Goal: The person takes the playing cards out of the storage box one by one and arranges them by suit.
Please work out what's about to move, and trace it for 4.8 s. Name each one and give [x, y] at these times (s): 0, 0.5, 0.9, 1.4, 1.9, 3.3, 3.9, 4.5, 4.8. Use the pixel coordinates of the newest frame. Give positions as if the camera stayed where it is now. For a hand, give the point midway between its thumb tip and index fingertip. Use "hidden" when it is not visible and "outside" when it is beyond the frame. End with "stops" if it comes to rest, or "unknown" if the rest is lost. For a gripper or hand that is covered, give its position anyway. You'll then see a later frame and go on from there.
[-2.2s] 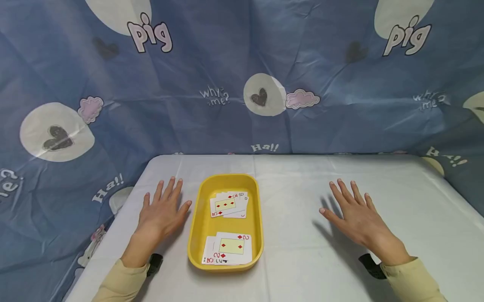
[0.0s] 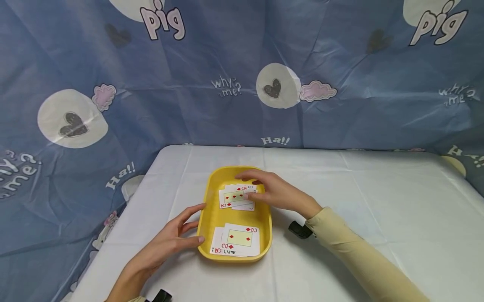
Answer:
three of diamonds card: [234, 196] [232, 197] [231, 202] [231, 202] [229, 202] [247, 160] [283, 170] [288, 192] [290, 195]
right hand: [235, 188] [222, 190] [224, 197] [222, 201] [220, 199] [247, 154] [282, 164] [286, 186] [286, 187]

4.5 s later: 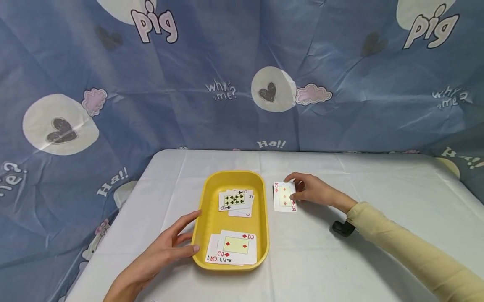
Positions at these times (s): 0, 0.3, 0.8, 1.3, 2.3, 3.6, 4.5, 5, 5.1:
nine of clubs card: [234, 200] [234, 200] [234, 200] [234, 200] [232, 214] [222, 198] [230, 168] [256, 166] [261, 167]
right hand: [282, 190] [283, 191] [266, 175] [231, 186] [220, 202] [215, 187] [231, 159] [259, 157] [264, 158]

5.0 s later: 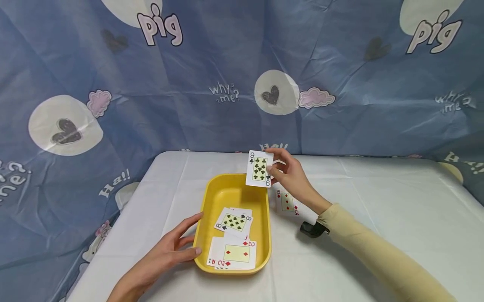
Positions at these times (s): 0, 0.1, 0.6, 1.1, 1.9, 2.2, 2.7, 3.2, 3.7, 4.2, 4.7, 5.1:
nine of clubs card: [259, 169] [264, 170] [292, 182] [308, 190] [319, 205] stops
eight of spades card: [234, 222] [234, 222] [234, 222] [234, 222] [234, 222] [234, 222] [234, 222] [234, 222] [231, 221] [228, 219] [224, 198] [228, 179]
right hand: [261, 160] [267, 161] [293, 172] [307, 181] [317, 194] [307, 188] [260, 193] [227, 206] [223, 221] [219, 217] [216, 189] [225, 168]

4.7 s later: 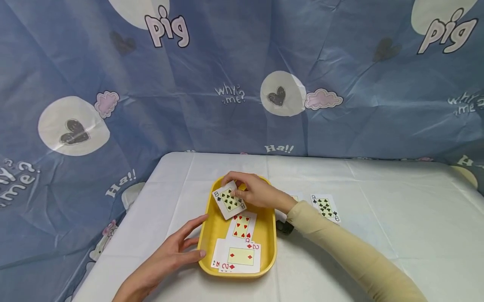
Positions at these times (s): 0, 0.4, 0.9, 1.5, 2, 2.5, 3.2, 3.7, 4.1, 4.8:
eight of spades card: [229, 200] [233, 180] [252, 165] [276, 170] [309, 174] [343, 185] [356, 207] stops
right hand: [221, 191] [230, 170] [253, 156] [281, 158] [314, 165] [346, 175] [354, 196] [354, 196] [339, 185] [280, 200]

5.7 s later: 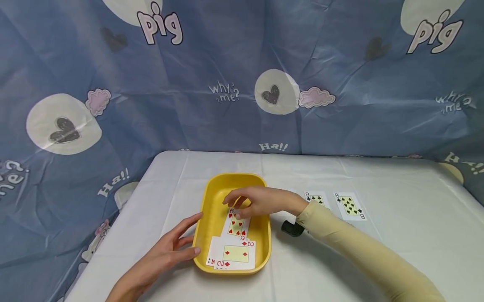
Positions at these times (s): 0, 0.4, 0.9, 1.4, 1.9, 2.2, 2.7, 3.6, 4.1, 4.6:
six of hearts card: [237, 225] [236, 224] [227, 225] [224, 224] [224, 226] [225, 219] [223, 198] [239, 169] [261, 173] [294, 181]
right hand: [226, 211] [232, 214] [222, 213] [218, 217] [219, 220] [218, 209] [217, 185] [239, 158] [260, 163] [291, 169]

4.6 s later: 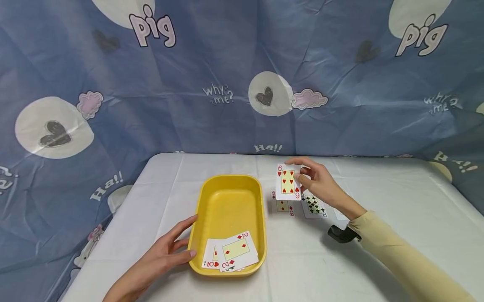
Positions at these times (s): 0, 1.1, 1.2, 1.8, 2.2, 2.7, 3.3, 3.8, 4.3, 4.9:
six of hearts card: [288, 182] [372, 195] [376, 198] [374, 204] stops
two of diamonds card: [236, 249] [236, 249] [236, 249] [236, 249] [236, 249] [236, 249] [236, 249] [236, 253] [221, 235] [219, 202]
right hand: [285, 170] [362, 182] [367, 186] [365, 194] [363, 186] [310, 185] [238, 220] [222, 251] [211, 234] [215, 190]

